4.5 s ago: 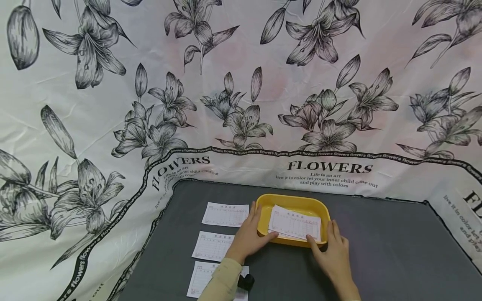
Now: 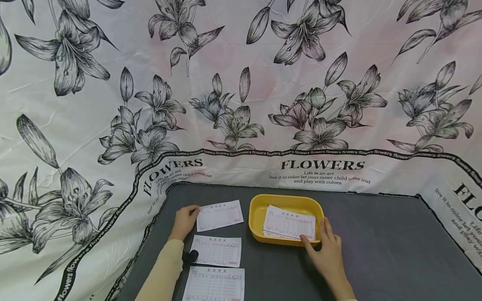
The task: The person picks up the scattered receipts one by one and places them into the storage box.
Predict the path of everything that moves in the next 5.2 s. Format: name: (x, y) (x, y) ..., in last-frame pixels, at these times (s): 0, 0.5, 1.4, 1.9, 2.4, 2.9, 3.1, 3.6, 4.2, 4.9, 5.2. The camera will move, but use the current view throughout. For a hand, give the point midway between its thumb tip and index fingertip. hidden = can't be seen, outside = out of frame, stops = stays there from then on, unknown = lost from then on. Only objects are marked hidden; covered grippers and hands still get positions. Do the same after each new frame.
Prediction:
white paper receipt: (220, 216) (215, 203) (254, 199) (277, 213) (288, 223) (288, 226) stops
left hand: (204, 208) (197, 203) (234, 195) (258, 202) (270, 208) (271, 211) (270, 214) (266, 214) (266, 205) (224, 212) (208, 221)

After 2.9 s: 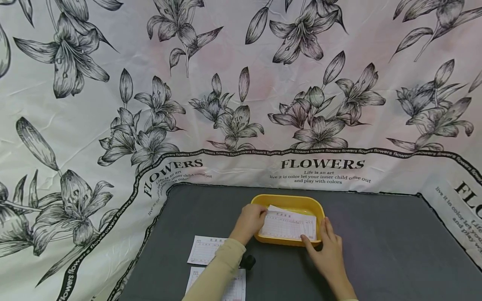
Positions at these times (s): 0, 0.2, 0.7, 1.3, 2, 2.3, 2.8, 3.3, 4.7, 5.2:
white paper receipt: (288, 226) (288, 226) (288, 227) (292, 235) stops
white paper receipt: (206, 250) (206, 250) (206, 250) (206, 250) (206, 250) (206, 250) (206, 250) (209, 263) (214, 255) (216, 242)
left hand: (271, 211) (271, 214) (267, 214) (266, 205) (224, 213) (209, 222) (203, 231) (203, 236) (199, 236) (198, 229)

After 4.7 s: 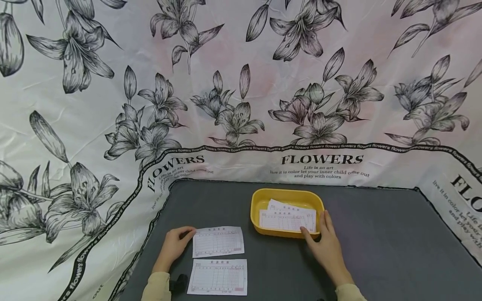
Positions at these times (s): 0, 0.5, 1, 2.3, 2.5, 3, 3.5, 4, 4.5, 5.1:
white paper receipt: (218, 242) (219, 231) (238, 220) (274, 214) (276, 216) (284, 218) stops
left hand: (201, 230) (201, 223) (218, 213) (255, 204) (259, 203) (266, 204) (266, 202) (264, 201) (254, 207) (233, 225)

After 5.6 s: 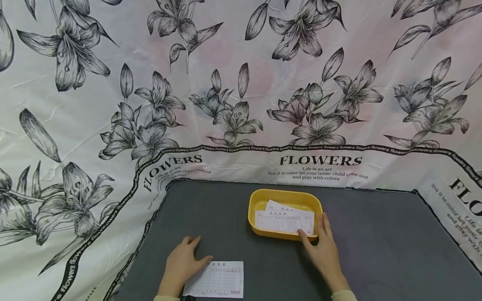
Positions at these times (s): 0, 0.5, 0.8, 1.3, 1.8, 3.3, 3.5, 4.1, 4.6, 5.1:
white paper receipt: (215, 279) (215, 279) (215, 279) (209, 283) (208, 282) (231, 256) (239, 248) (255, 226) (270, 213) (275, 212)
left hand: (211, 246) (205, 258) (205, 260) (203, 266) (200, 265) (210, 243) (217, 236) (236, 219) (249, 208) (259, 203)

